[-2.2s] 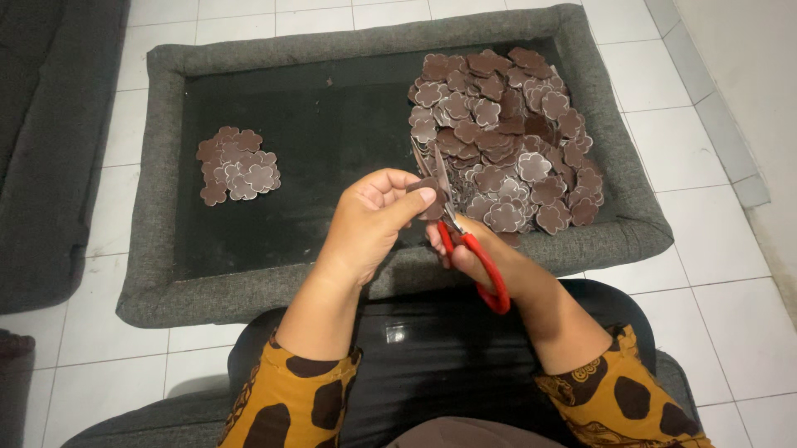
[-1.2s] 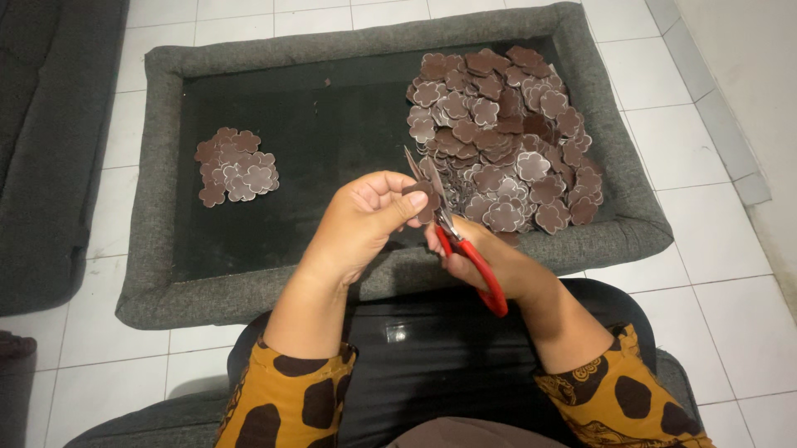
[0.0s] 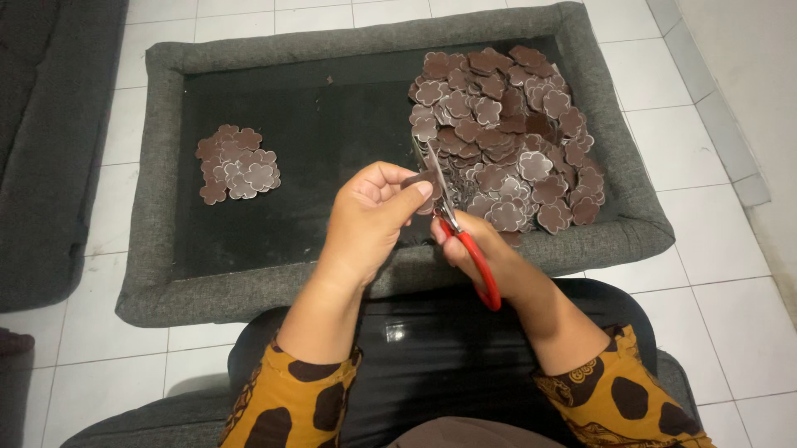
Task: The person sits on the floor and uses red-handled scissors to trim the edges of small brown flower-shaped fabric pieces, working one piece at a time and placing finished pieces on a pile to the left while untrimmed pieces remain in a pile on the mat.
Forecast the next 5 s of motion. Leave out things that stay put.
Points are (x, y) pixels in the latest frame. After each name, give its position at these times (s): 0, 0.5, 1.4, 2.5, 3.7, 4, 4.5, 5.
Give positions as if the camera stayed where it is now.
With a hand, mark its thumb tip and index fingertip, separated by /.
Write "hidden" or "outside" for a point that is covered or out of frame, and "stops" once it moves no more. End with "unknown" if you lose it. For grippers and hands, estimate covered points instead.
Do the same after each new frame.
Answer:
brown flower-shaped fabric piece: (421, 192) (419, 188) (406, 184) (394, 181) (382, 168) (391, 157) (385, 168) (393, 176)
left hand: (425, 186)/(420, 182) (422, 181)/(417, 176) (410, 180)/(412, 175) (400, 176)/(398, 175) (387, 180)/(391, 142) (386, 171)/(376, 152) (385, 175)/(385, 171) (400, 187)/(398, 177)
right hand: (438, 242)/(445, 246) (439, 233)/(439, 243) (436, 236)/(442, 248) (429, 236)/(442, 250) (436, 233)/(439, 242) (430, 247)/(432, 245) (423, 257)/(427, 246) (427, 256)/(426, 246)

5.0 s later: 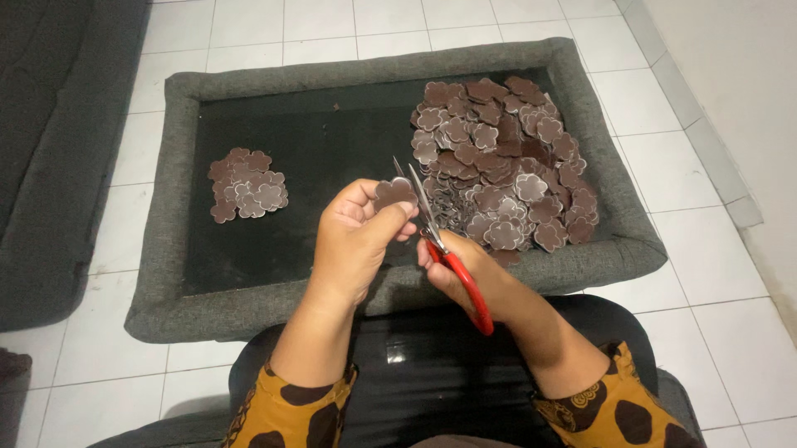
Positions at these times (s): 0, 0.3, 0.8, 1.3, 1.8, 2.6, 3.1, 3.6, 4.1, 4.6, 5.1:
left hand: (403, 207)/(401, 197) (410, 210)/(404, 202) (414, 208)/(406, 201) (413, 204)/(410, 199) (409, 206)/(407, 200) (411, 209)/(409, 205) (402, 200)/(401, 192) (412, 207)/(405, 197) (412, 206)/(405, 194) (409, 216)/(392, 194) (404, 215)/(383, 189)
right hand: (428, 273)/(428, 264) (432, 272)/(430, 261) (431, 261)/(433, 262) (435, 269)/(433, 262) (430, 274)/(434, 266) (435, 276)/(435, 268) (432, 265)/(443, 270) (436, 274)/(436, 265) (431, 270)/(439, 269) (432, 277)/(444, 273) (431, 276)/(449, 276)

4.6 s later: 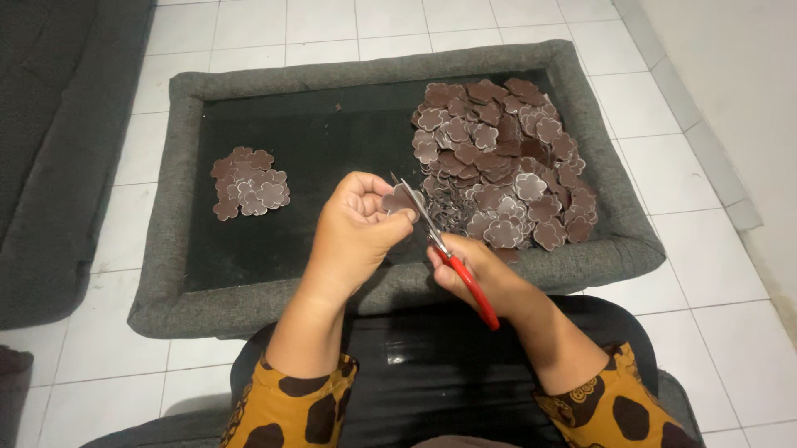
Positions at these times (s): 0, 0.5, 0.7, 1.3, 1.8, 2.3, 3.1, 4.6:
brown flower-shaped fabric piece: (402, 203) (401, 201) (402, 203) (400, 205) (411, 210) (416, 213) (421, 217) (409, 212)
left hand: (410, 214)/(393, 192) (405, 213)/(384, 188) (405, 214)/(384, 188) (403, 215)/(382, 190) (414, 216)/(406, 204) (416, 209)/(415, 204) (421, 214)/(420, 211) (415, 215)/(407, 202)
right hand: (432, 274)/(444, 271) (431, 274)/(448, 274) (430, 273)/(449, 275) (434, 280)/(444, 275) (438, 284)/(433, 268) (444, 279)/(437, 264) (451, 281)/(435, 271) (440, 283)/(448, 271)

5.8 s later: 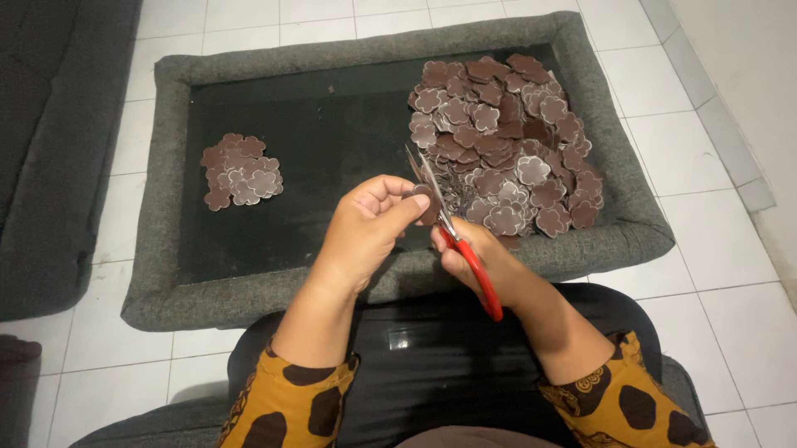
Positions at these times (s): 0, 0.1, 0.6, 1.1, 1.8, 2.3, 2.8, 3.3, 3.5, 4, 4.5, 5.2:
brown flower-shaped fabric piece: (422, 204) (424, 205) (421, 203) (416, 200) (414, 200) (410, 203) (411, 202) (403, 201) (399, 199) (390, 193) (394, 185) (404, 186)
left hand: (422, 201)/(418, 198) (422, 200)/(421, 198) (418, 196)/(418, 193) (415, 194)/(416, 190) (416, 193)/(419, 191) (410, 195)/(411, 193) (409, 193)/(412, 191) (404, 192)/(407, 191) (403, 191)/(406, 192) (398, 186)/(401, 185) (403, 192)/(403, 185) (408, 193)/(404, 188)
right hand: (441, 260)/(444, 251) (442, 264)/(441, 252) (437, 252)/(442, 255) (436, 248)/(443, 254) (439, 246)/(441, 255) (438, 249)/(444, 259) (437, 248)/(446, 260) (436, 248)/(447, 262) (435, 246)/(446, 262) (437, 241)/(446, 257) (434, 250)/(438, 254) (431, 264)/(434, 259)

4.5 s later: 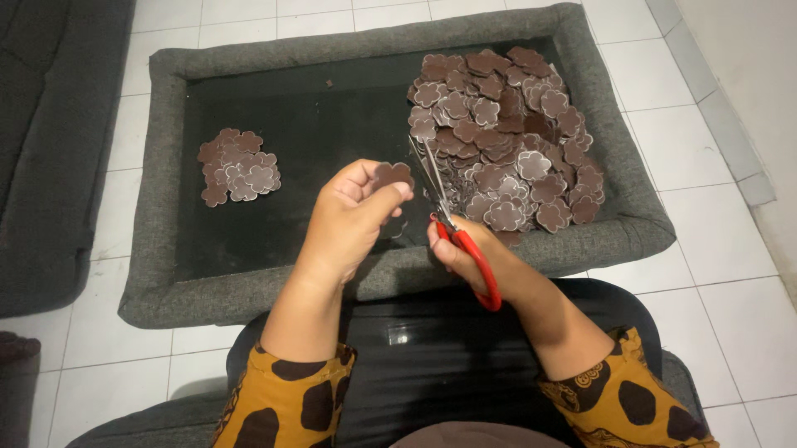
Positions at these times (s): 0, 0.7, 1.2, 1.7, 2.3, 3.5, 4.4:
brown flower-shaped fabric piece: (394, 180) (403, 181) (414, 176) (418, 174) (413, 172) (402, 169) (400, 181)
left hand: (402, 187)/(402, 180) (408, 188)/(404, 183) (419, 182)/(413, 178) (422, 180)/(414, 178) (417, 178)/(409, 175) (410, 178)/(403, 164) (405, 191)/(384, 167)

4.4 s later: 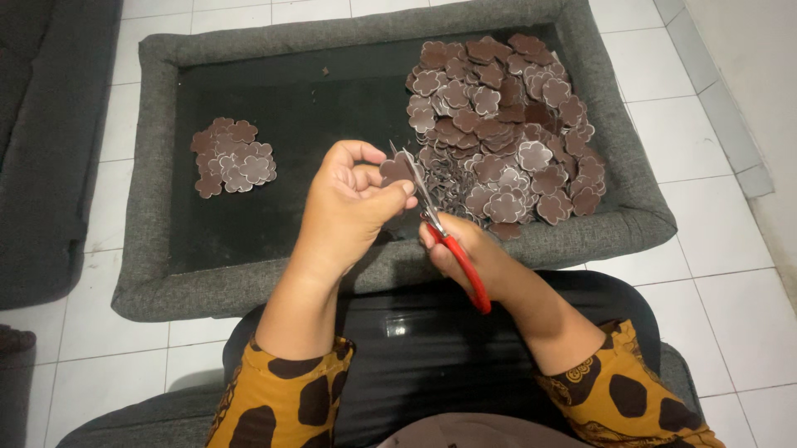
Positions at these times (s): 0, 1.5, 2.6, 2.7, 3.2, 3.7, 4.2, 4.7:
left hand: (404, 182)/(382, 157) (400, 190)/(373, 164) (409, 196)/(382, 175) (408, 196)/(383, 175) (408, 194)/(381, 172) (410, 191)/(401, 178) (412, 187)/(402, 177) (403, 177)/(395, 168)
right hand: (430, 252)/(435, 251) (425, 253)/(441, 252) (430, 268)/(430, 250) (433, 266)/(431, 250) (432, 260)/(439, 252) (435, 261)/(429, 250) (436, 257)/(442, 249) (442, 256)/(427, 253)

